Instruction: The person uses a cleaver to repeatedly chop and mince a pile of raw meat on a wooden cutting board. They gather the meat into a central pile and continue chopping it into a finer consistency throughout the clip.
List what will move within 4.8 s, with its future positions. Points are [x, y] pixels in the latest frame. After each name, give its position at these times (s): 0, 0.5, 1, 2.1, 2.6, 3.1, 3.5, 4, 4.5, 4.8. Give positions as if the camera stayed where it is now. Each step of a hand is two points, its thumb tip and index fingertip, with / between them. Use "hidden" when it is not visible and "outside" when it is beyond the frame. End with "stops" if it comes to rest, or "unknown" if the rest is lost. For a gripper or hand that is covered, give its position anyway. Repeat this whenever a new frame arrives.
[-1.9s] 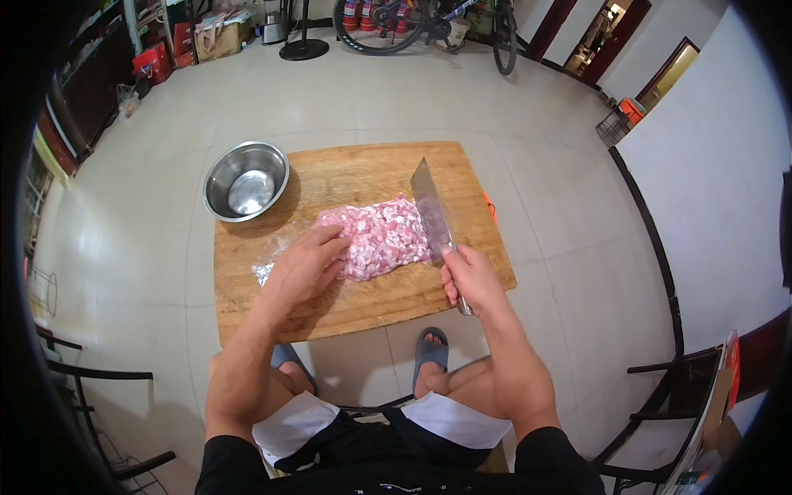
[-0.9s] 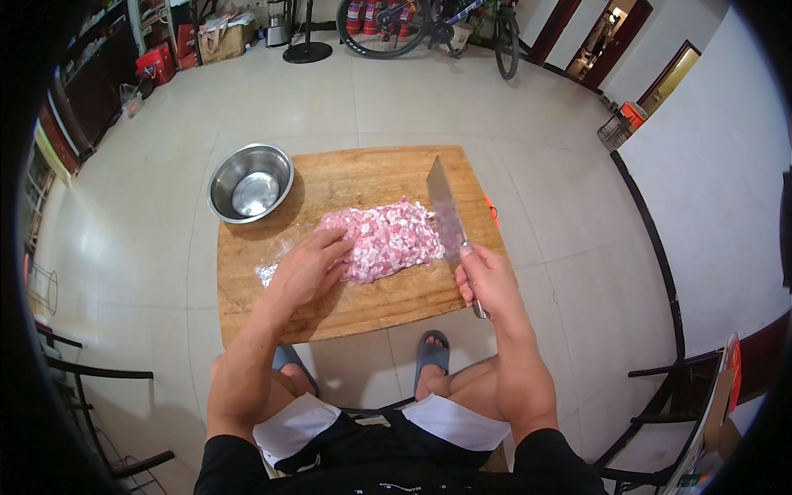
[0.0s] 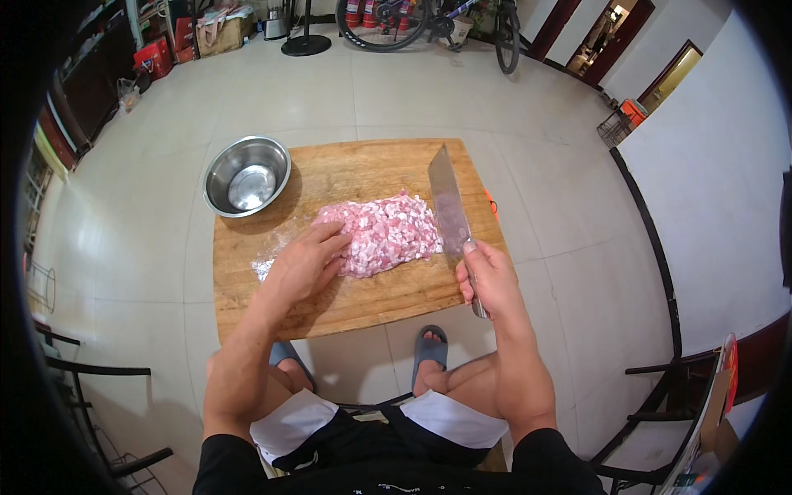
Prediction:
steel meat cleaver: [452, 214] [448, 210] [439, 225] [449, 200] [437, 202] [424, 220] [438, 198] [433, 203] [420, 218] [446, 193]
right hand: [465, 243]/[458, 261] [462, 239]/[454, 259] [454, 248]/[450, 269] [459, 249]/[450, 270] [451, 249]/[442, 269] [445, 251]/[438, 272] [453, 247]/[443, 269] [448, 246]/[440, 268] [445, 250]/[439, 272] [462, 243]/[452, 265]

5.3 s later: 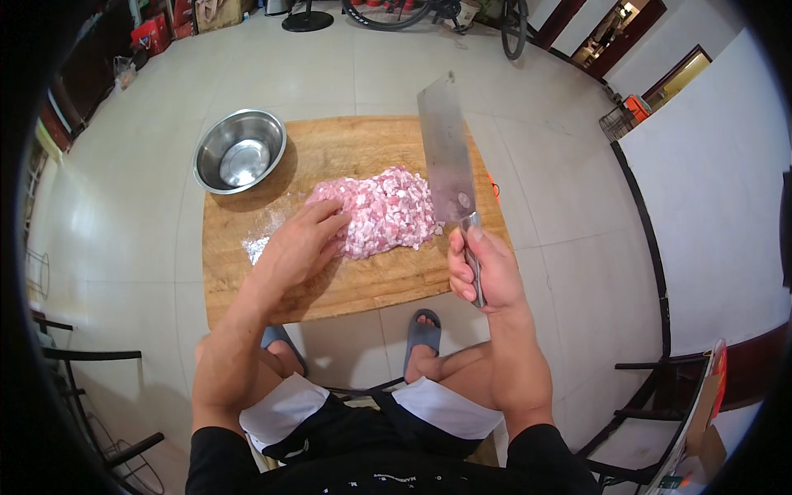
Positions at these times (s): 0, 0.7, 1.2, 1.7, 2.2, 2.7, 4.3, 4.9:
steel meat cleaver: [449, 170] [424, 200] [426, 194] [440, 183] [450, 178] [457, 177] [435, 200] [463, 182]
right hand: [460, 226]/[448, 250] [447, 228]/[436, 251] [449, 229]/[439, 253] [459, 223]/[447, 247] [466, 225]/[452, 249] [472, 225]/[458, 248] [456, 229]/[444, 250] [479, 225]/[465, 249]

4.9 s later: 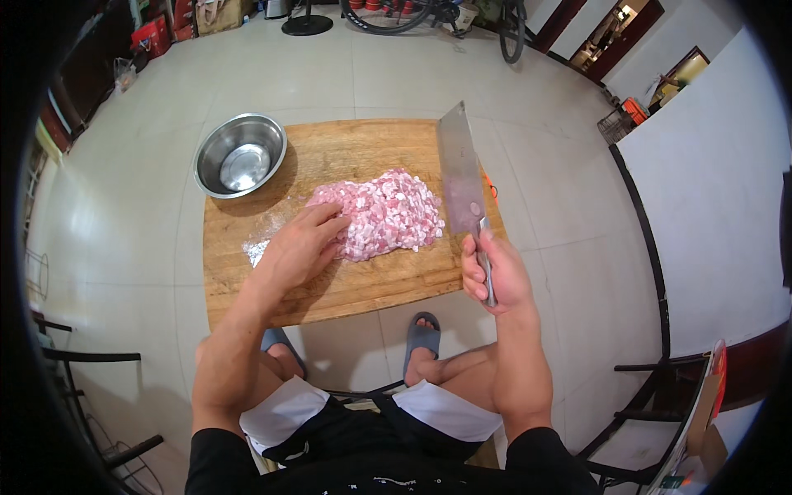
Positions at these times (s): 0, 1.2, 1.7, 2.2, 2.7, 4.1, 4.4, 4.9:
steel meat cleaver: [463, 184] [424, 191] [428, 185] [423, 180] [443, 171] [451, 176] [422, 192] [440, 181]
right hand: [478, 227]/[465, 251] [444, 222]/[431, 244] [448, 221]/[435, 245] [444, 229]/[431, 253] [463, 225]/[447, 251] [465, 231]/[446, 258] [445, 233]/[434, 262] [454, 229]/[440, 258]

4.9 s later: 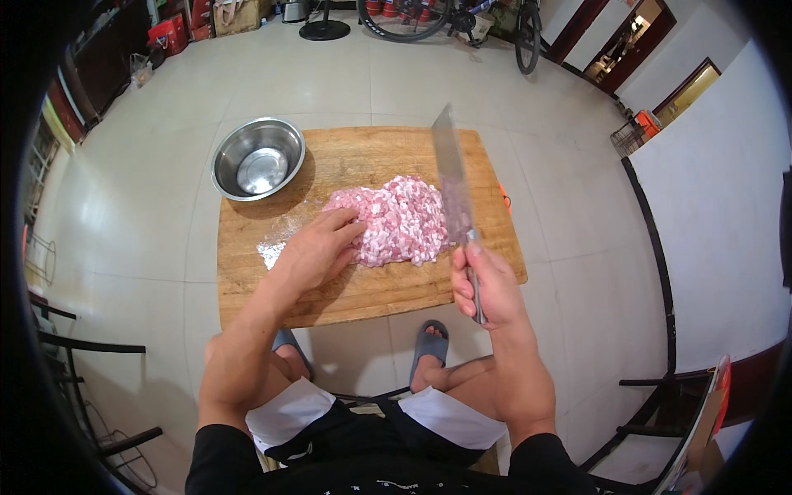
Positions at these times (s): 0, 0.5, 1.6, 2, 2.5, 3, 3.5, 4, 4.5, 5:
steel meat cleaver: [455, 192] [465, 183] [421, 215] [434, 218] [431, 211] [435, 212] [445, 205] [463, 200] [473, 195] [468, 210]
right hand: [467, 239]/[453, 267] [475, 239]/[458, 267] [448, 243]/[437, 269] [460, 242]/[448, 267] [452, 244]/[441, 267] [462, 239]/[450, 263] [469, 235]/[456, 260] [485, 236]/[470, 260] [490, 236]/[474, 261] [483, 250]/[467, 276]

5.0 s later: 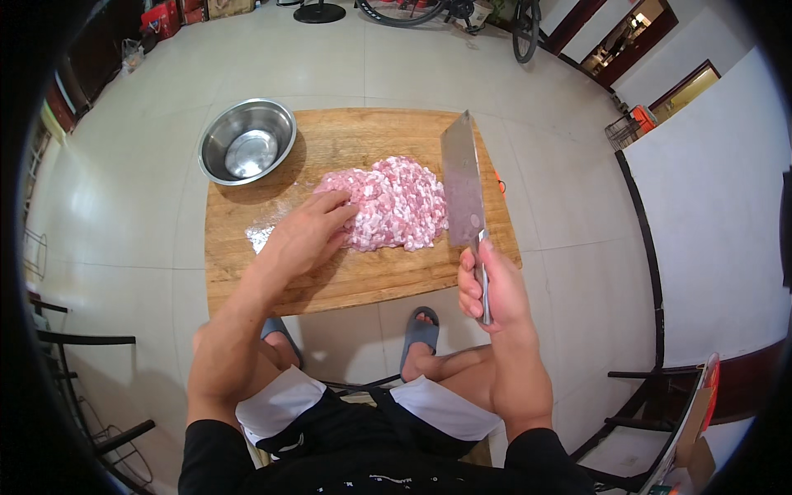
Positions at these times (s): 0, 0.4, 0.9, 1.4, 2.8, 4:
steel meat cleaver: [464, 196] [461, 184] [463, 188] [440, 190] [409, 194] [442, 161]
right hand: [478, 236]/[462, 263] [477, 233]/[458, 259] [470, 236]/[454, 262] [457, 233]/[443, 260] [439, 221]/[426, 247] [461, 214]/[443, 242]

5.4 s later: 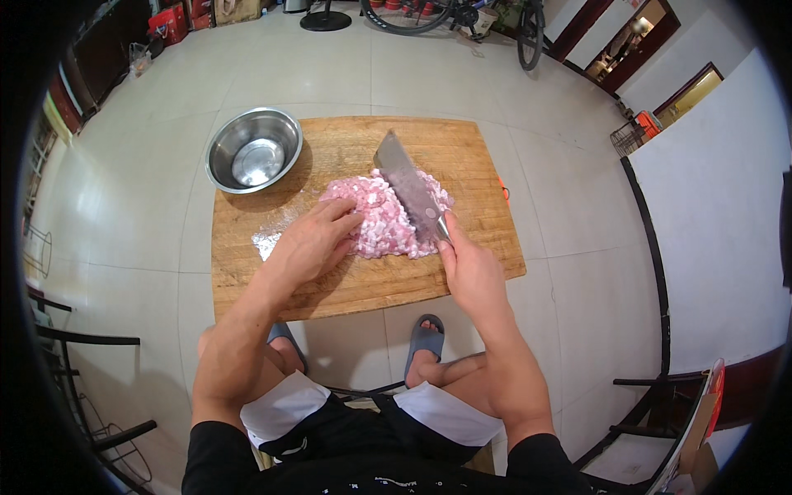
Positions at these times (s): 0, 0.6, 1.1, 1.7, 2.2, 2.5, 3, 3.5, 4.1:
steel meat cleaver: [416, 198] [430, 174] [414, 195] [415, 193] [420, 185] [408, 195] [412, 195] [414, 194] [431, 163]
right hand: [445, 242]/[453, 211] [458, 240]/[469, 208] [447, 244]/[450, 215] [458, 243]/[460, 212] [459, 237]/[464, 207] [450, 237]/[452, 208] [457, 241]/[459, 215] [458, 240]/[462, 213] [468, 229]/[473, 200]

